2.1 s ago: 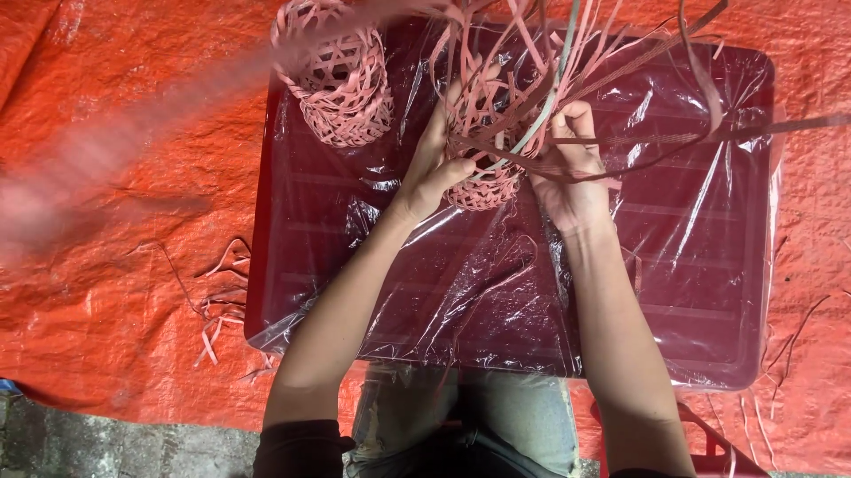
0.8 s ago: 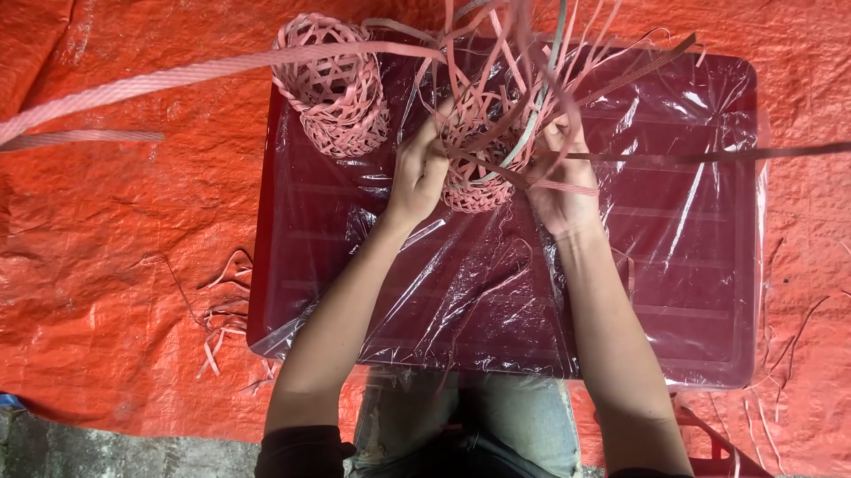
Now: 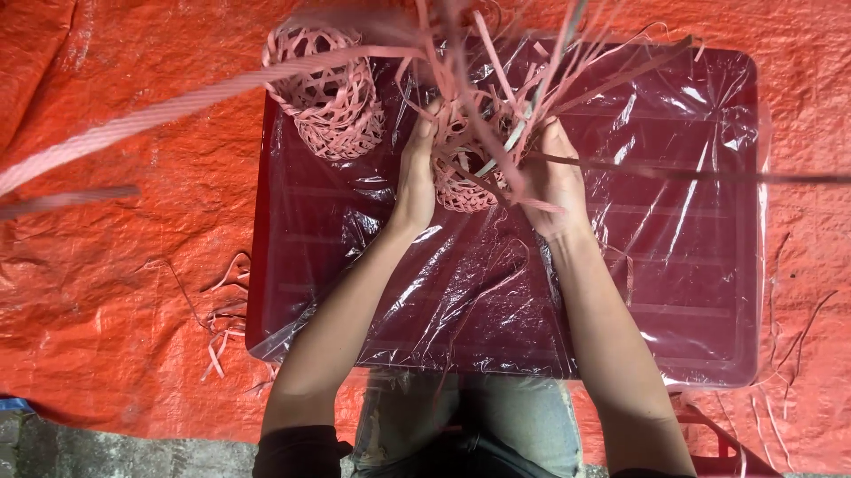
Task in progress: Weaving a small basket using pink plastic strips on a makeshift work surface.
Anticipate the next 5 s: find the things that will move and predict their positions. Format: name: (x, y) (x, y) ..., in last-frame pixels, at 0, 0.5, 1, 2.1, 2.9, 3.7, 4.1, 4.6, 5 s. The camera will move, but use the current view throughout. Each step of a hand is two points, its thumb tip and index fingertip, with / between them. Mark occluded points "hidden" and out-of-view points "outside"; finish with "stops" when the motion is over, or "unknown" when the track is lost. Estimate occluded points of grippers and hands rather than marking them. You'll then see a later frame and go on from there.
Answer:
unfinished pink woven basket with long loose strips: (472, 151) (472, 150) (471, 137) (469, 118) (464, 116) (465, 111) stops
left hand: (419, 127)/(442, 96) (415, 177)/(392, 152) (481, 175)/(477, 165) (457, 137)/(448, 132) (458, 136)/(451, 131) (474, 146)/(463, 118) (464, 145)/(465, 135) (472, 148)/(466, 141) (484, 148)/(472, 141)
right hand: (547, 127)/(527, 97) (554, 131)/(546, 127) (551, 128)/(551, 131) (526, 134)/(533, 135) (514, 154)/(524, 152) (489, 149)/(490, 142) (486, 152)/(492, 143) (480, 150)/(486, 149) (498, 163)/(509, 155)

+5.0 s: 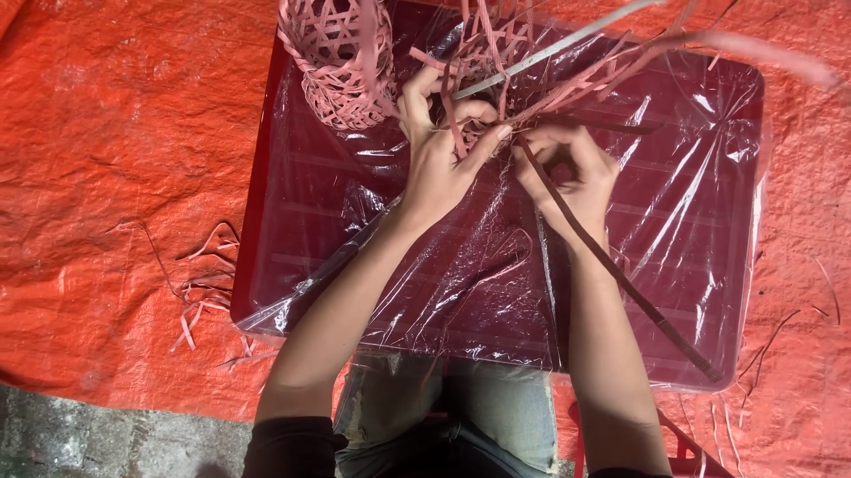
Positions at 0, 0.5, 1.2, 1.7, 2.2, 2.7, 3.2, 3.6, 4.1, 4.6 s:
left hand: (506, 131)/(492, 124) (505, 129)/(492, 117) (503, 142)/(497, 120) (506, 137)/(486, 133) (494, 129)/(485, 117) (477, 116)/(441, 58) (479, 121)/(401, 73) (486, 153)/(491, 149) (484, 148)/(501, 142) (493, 155)/(516, 128)
right hand: (517, 148)/(531, 141) (513, 143)/(529, 126) (536, 130)/(537, 143) (520, 141)/(520, 138) (561, 142)/(545, 136) (536, 131)/(535, 122) (522, 141)/(527, 126) (523, 135)/(520, 127) (516, 149)/(523, 144) (500, 160)/(521, 151)

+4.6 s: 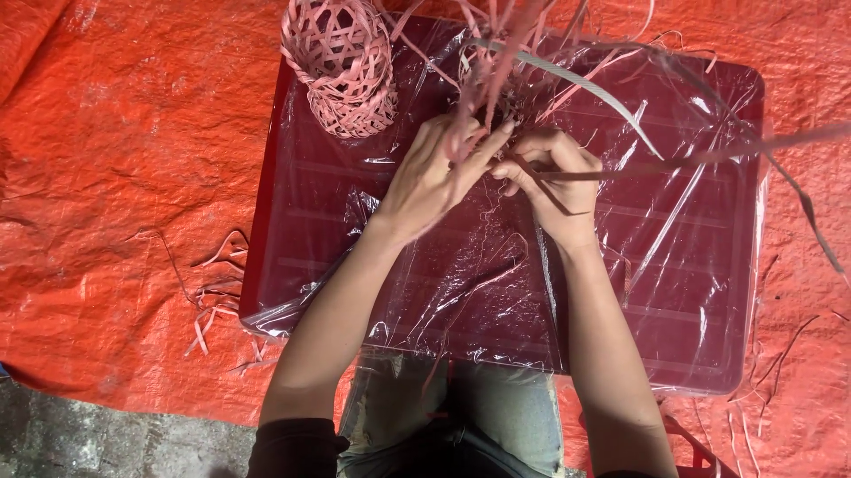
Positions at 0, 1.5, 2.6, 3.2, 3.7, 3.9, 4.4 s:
left hand: (488, 159)/(510, 133) (475, 139)/(469, 129) (481, 142)/(501, 123) (487, 157)/(491, 142) (489, 145)/(499, 124) (485, 145)/(497, 133) (501, 163)/(487, 123)
right hand: (494, 164)/(514, 155) (483, 167)/(485, 163) (506, 141)/(505, 139) (509, 140)/(510, 145) (506, 144)/(503, 142) (516, 148)/(500, 136) (509, 143)/(516, 148)

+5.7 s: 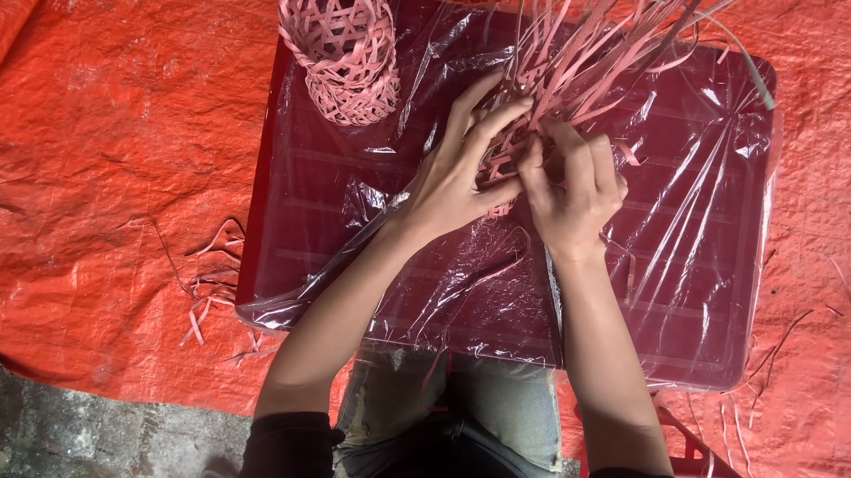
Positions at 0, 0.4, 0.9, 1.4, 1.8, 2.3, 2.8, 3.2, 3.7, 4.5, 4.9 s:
unfinished pink woven basket with long loose strips: (508, 146) (510, 146) (487, 112) (488, 137) (487, 154) (480, 151) (491, 152) (494, 153) (495, 152) (501, 160) (503, 160)
left hand: (531, 179)/(521, 103) (530, 178)/(527, 113) (476, 123)/(424, 38) (460, 127)/(472, 85) (485, 141)/(460, 68) (484, 130)/(453, 64) (453, 123)/(458, 77) (464, 132)/(471, 83) (472, 137)/(464, 80) (486, 152)/(484, 91) (474, 151)/(465, 155)
right hand: (533, 134)/(550, 123) (545, 131)/(553, 126) (567, 119)/(592, 91) (507, 147)/(547, 92) (528, 145)/(533, 93) (505, 157)/(519, 115) (524, 154)/(546, 90) (514, 168)/(564, 88) (513, 162)/(569, 83) (510, 186)/(547, 101) (506, 185)/(549, 101)

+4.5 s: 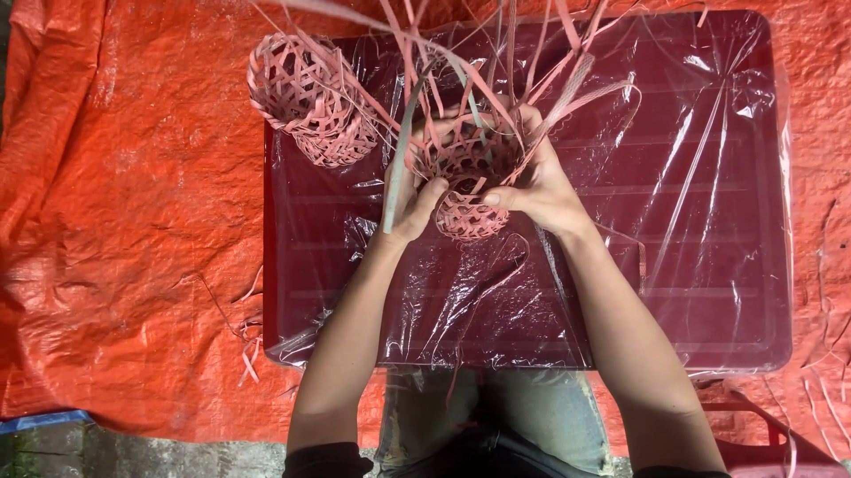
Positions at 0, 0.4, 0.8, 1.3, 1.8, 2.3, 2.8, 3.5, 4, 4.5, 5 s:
left hand: (450, 173)/(440, 116) (443, 173)/(441, 175) (463, 188)/(447, 119) (467, 193)/(433, 132) (473, 195)/(437, 98) (466, 213)/(438, 133) (466, 203)/(447, 129) (424, 157)/(434, 99) (441, 161)/(433, 128) (452, 159)/(455, 144) (442, 157)/(443, 151)
right hand: (483, 199)/(503, 112) (482, 198)/(508, 110) (474, 194)/(525, 87) (471, 201)/(524, 88) (467, 215)/(545, 85) (483, 198)/(513, 90) (480, 207)/(503, 85) (531, 149)/(529, 101) (511, 158)/(515, 100) (508, 160)/(509, 103) (501, 168)/(517, 103)

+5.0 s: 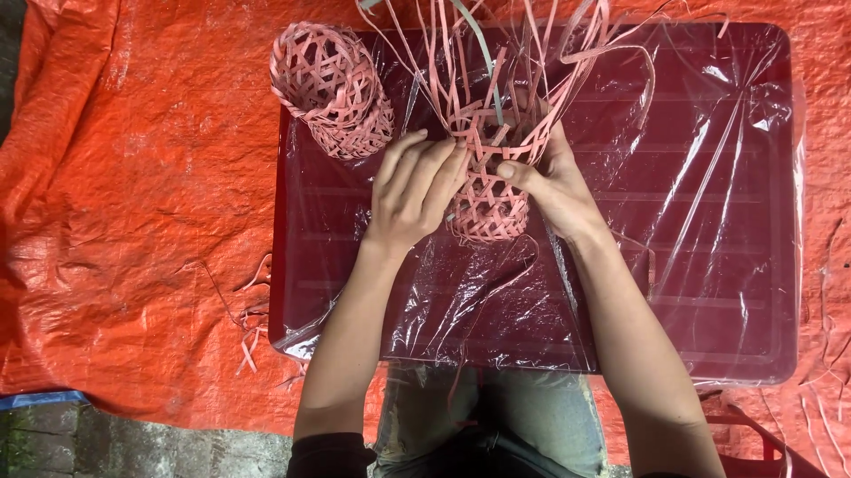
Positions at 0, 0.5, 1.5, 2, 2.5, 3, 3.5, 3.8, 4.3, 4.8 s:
unfinished pink woven basket with long loose strips: (492, 173) (499, 156) (499, 161) (485, 172) (476, 175) (477, 172) (472, 157) (470, 155) (462, 162) (461, 165)
left hand: (459, 154)/(461, 148) (472, 159)/(459, 133) (498, 165)/(496, 145) (485, 163)/(469, 144) (470, 176)/(467, 163) (460, 177)/(448, 155) (443, 149)/(430, 130) (432, 141)/(419, 119) (482, 158)/(433, 129) (463, 153)/(433, 140)
right hand: (515, 169)/(535, 104) (500, 157)/(544, 77) (535, 144)/(537, 86) (497, 177)/(507, 113) (487, 189)/(501, 119) (537, 159)/(517, 95) (510, 150)/(519, 110) (492, 157)/(495, 131) (477, 172)/(479, 152) (476, 178)/(481, 153)

